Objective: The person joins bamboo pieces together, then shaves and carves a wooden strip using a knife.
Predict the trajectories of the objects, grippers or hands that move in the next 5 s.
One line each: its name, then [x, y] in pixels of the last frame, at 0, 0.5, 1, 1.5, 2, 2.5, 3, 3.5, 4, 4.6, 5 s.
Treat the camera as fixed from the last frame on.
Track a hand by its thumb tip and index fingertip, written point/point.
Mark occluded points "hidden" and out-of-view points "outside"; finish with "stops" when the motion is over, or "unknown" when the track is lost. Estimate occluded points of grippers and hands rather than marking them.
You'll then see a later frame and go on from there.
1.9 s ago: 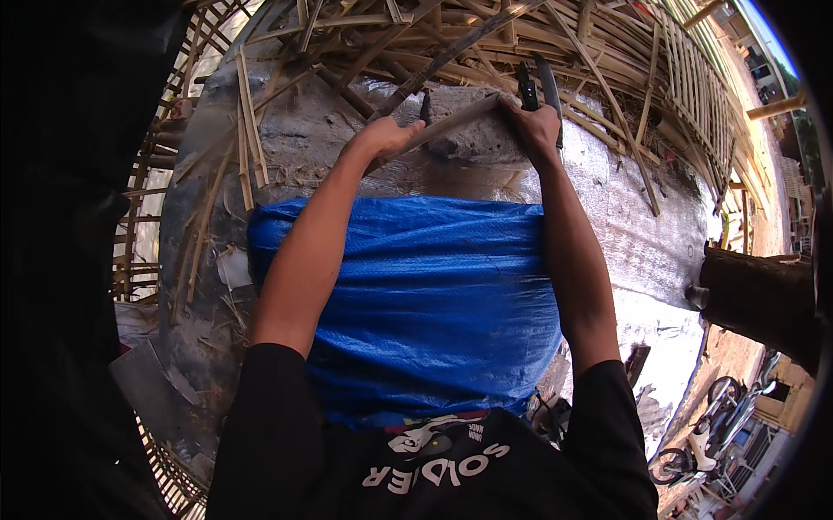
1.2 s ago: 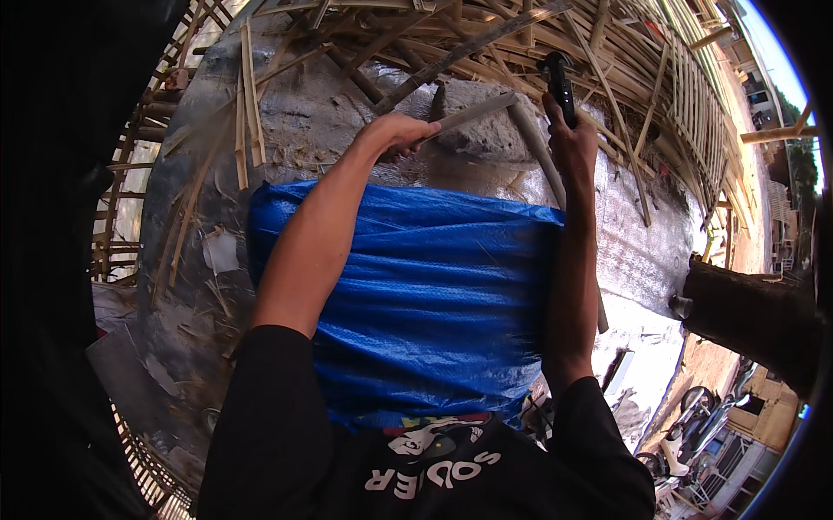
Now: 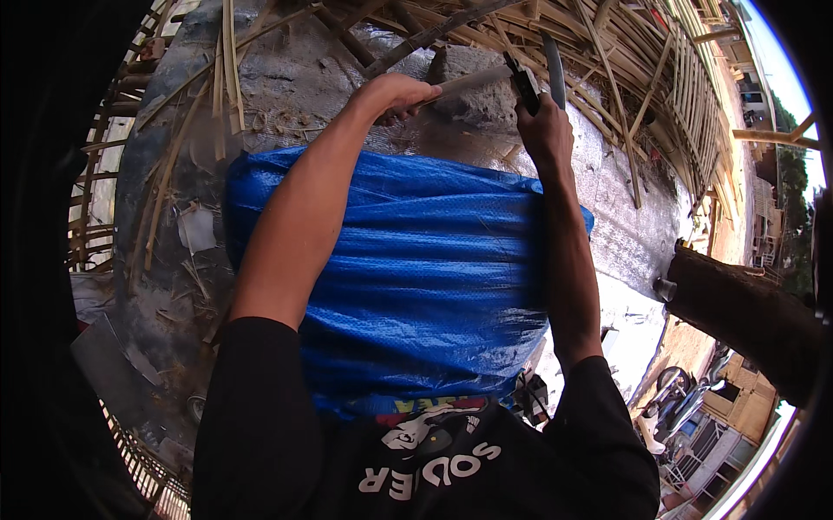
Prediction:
L-shaped joined bamboo strips: [471, 82] [468, 84] [476, 81] [478, 80] [491, 72] [509, 90] [502, 73] [496, 75] [491, 70] [480, 65] [473, 73]
black claw hammer: [525, 86] [516, 83] [525, 81] [528, 83] [577, 78] [569, 81] [566, 77] [576, 71] [596, 66] [537, 68] [551, 72]
left hand: [440, 94]/[415, 112] [444, 92]/[417, 112] [455, 90]/[425, 112] [454, 88]/[422, 108] [456, 83]/[425, 106] [475, 95]/[431, 115] [465, 82]/[426, 103] [462, 84]/[427, 107] [453, 74]/[422, 96] [446, 76]/[414, 97] [441, 84]/[403, 105]
right hand: [521, 95]/[536, 106] [517, 103]/[531, 105] [531, 99]/[543, 106] [531, 98]/[545, 105] [565, 92]/[571, 103] [559, 91]/[559, 104] [556, 86]/[558, 106] [565, 81]/[567, 96] [558, 69]/[562, 85] [528, 74]/[537, 88] [535, 85]/[546, 92]

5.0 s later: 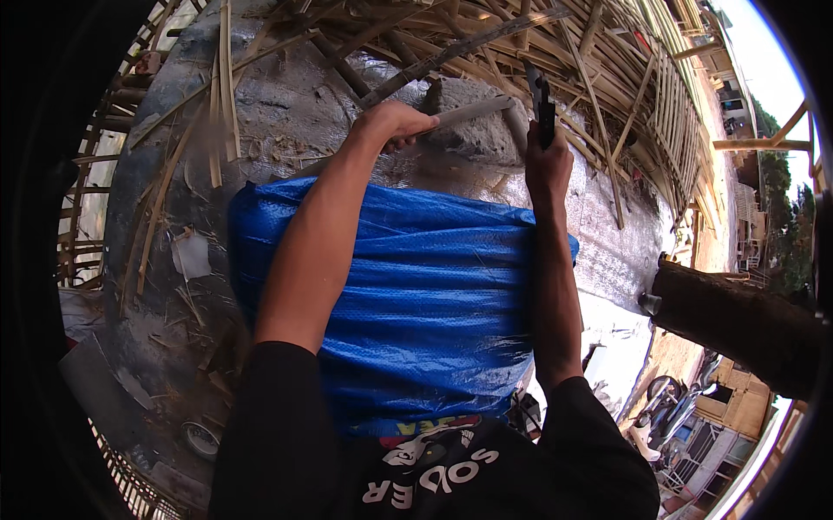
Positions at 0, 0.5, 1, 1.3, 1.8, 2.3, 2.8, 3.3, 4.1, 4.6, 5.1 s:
L-shaped joined bamboo strips: [471, 110] [464, 111] [475, 106] [491, 105] [486, 99] [481, 107] [480, 105] [456, 115] [485, 106] [485, 114] [469, 114]
black claw hammer: [543, 108] [510, 111] [570, 94] [539, 108] [592, 91] [522, 103] [553, 94] [489, 123] [536, 99] [570, 107] [533, 120]
left hand: [441, 121]/[406, 141] [443, 119]/[410, 139] [440, 117]/[409, 136] [451, 118]/[420, 137] [455, 107]/[422, 126] [445, 117]/[415, 137] [445, 116]/[415, 134] [441, 120]/[412, 138] [448, 117]/[419, 136] [448, 119]/[414, 139] [441, 127]/[408, 149]
right hand: [529, 122]/[538, 128] [499, 128]/[522, 137] [578, 105]/[549, 121] [566, 107]/[542, 129] [611, 108]/[575, 125] [539, 106]/[526, 135] [552, 107]/[536, 130] [500, 130]/[520, 142] [553, 109]/[537, 141] [579, 122]/[541, 148] [569, 127]/[539, 155]

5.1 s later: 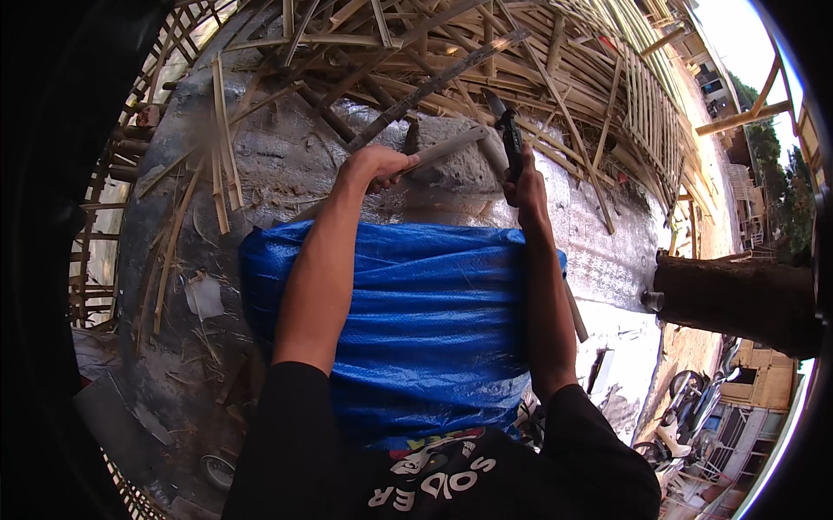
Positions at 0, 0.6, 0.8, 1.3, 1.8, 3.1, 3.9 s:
L-shaped joined bamboo strips: [449, 146] [462, 143] [473, 141] [530, 99] [540, 49] outside [544, 16]
black claw hammer: [512, 143] [512, 143] [553, 133] [579, 141] [594, 159] [557, 161] [557, 161]
gray stone block: [454, 157] [454, 157] [454, 157] [454, 157] [454, 157] [461, 118] [457, 159]
large knife with wooden handle: [497, 107] [497, 107] [497, 107] [497, 107] [497, 107] [497, 107] [553, 133]
left hand: [426, 160]/[399, 182] [428, 153]/[399, 176] [441, 154]/[405, 178] [488, 118]/[440, 141] [496, 73]/[450, 110] [414, 9]/[389, 62] [516, 45]/[478, 84]
right hand: [539, 147]/[515, 175] [539, 142]/[520, 173] [589, 143]/[560, 173] [630, 155]/[598, 175] [623, 155]/[629, 163] [518, 137]/[543, 111] [587, 153]/[597, 164]

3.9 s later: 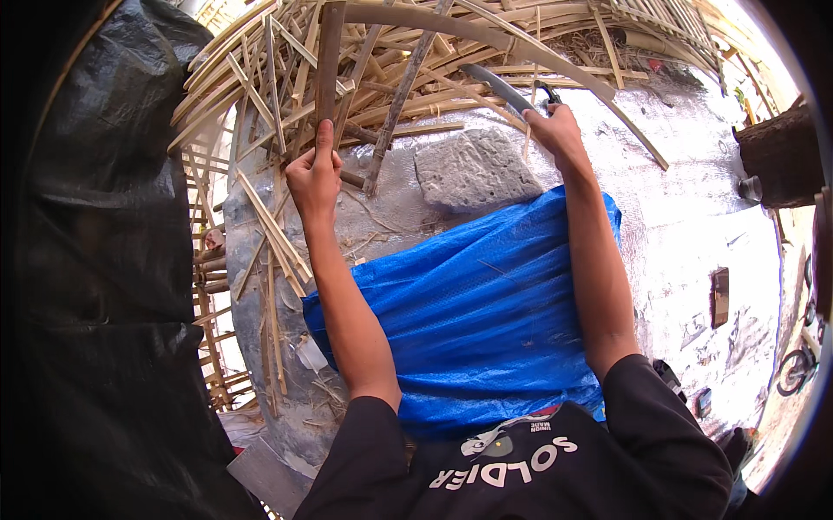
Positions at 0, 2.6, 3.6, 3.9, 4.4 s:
L-shaped joined bamboo strips: [328, 71] [419, 168] [408, 155] stops
large knife with wooden handle: [513, 97] [524, 113] stops
left hand: [323, 124]/[333, 167] [407, 206]/[391, 209] [394, 190]/[388, 166] [405, 187]/[390, 165] [397, 187]/[386, 169]
right hand: [522, 111]/[553, 109] [450, 179]/[455, 131] [451, 156]/[441, 136] [449, 156]/[443, 134] [441, 153]/[420, 126]

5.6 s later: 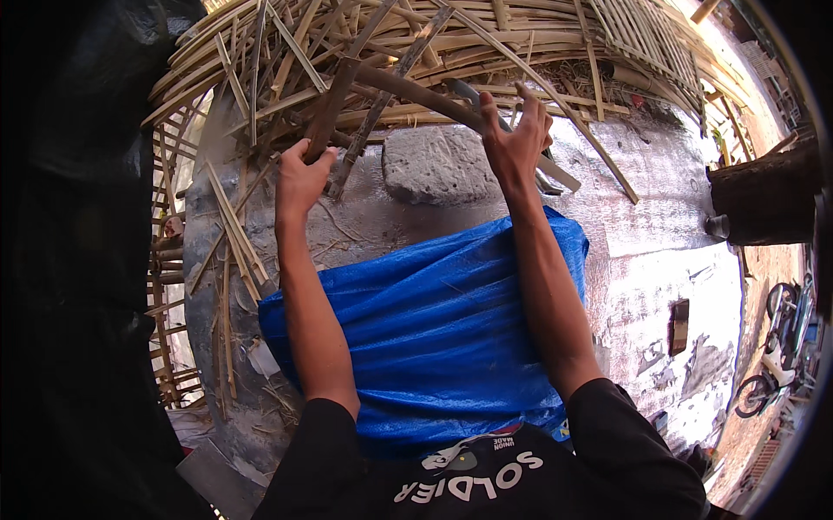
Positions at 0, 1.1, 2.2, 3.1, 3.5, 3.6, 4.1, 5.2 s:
L-shaped joined bamboo strips: [333, 104] [101, 240] [142, 212] [151, 203] [167, 204] [169, 198] [143, 210] [179, 198]
large knife with wooden handle: [471, 97] [471, 97] [499, 128] [437, 153] [444, 159] [432, 161] [430, 155] [465, 144]
left hand: [333, 150]/[325, 157] [123, 214]/[149, 223] [170, 179]/[208, 192] [183, 200]/[242, 179] [190, 199]/[251, 181] [194, 198]/[257, 180] [176, 209]/[239, 183] [187, 208]/[252, 182]
right hand: [490, 101]/[520, 88] [435, 148]/[440, 151] [516, 165]/[534, 173] [455, 180]/[485, 214] [464, 191]/[495, 221] [463, 198]/[492, 224] [469, 191]/[499, 224] [479, 175]/[500, 196]

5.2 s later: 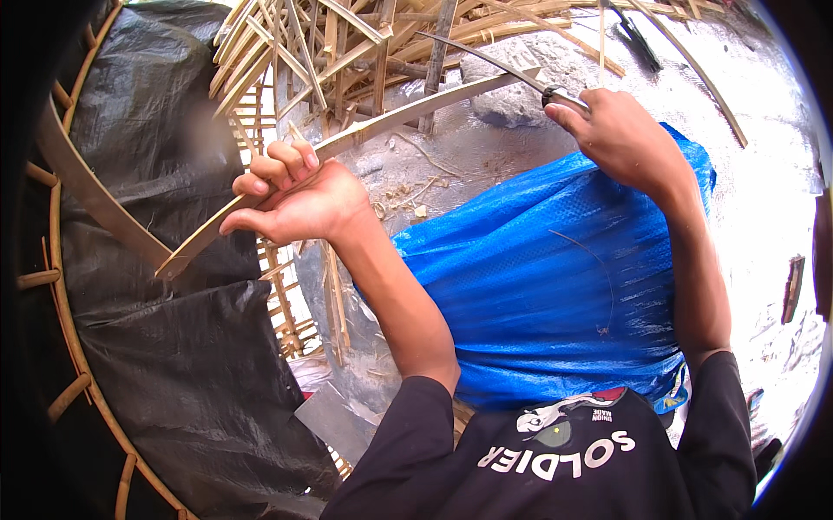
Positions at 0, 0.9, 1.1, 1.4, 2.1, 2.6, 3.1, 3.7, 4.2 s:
L-shaped joined bamboo strips: [202, 238] [199, 276] [196, 278] [193, 267] [205, 263] [215, 254] [203, 244] [186, 266] [174, 216]
large knife with wooden handle: [521, 75] [393, 149] [443, 106] [394, 134] [360, 135] [469, 32] [471, 60] [453, 94] [461, 93]
left hand: [216, 240]/[270, 192] [219, 266]/[259, 210] [220, 268]/[260, 213] [215, 258]/[259, 209] [217, 260]/[254, 229] [227, 252]/[262, 224] [219, 241]/[254, 222] [200, 260]/[232, 244] [196, 226]/[239, 209]
right hand: [554, 111]/[590, 135] [463, 144]/[482, 227] [493, 118]/[504, 191] [465, 141]/[483, 225] [445, 155]/[470, 244] [534, 74]/[543, 156] [526, 84]/[537, 158] [493, 128]/[507, 178] [493, 126]/[508, 167]

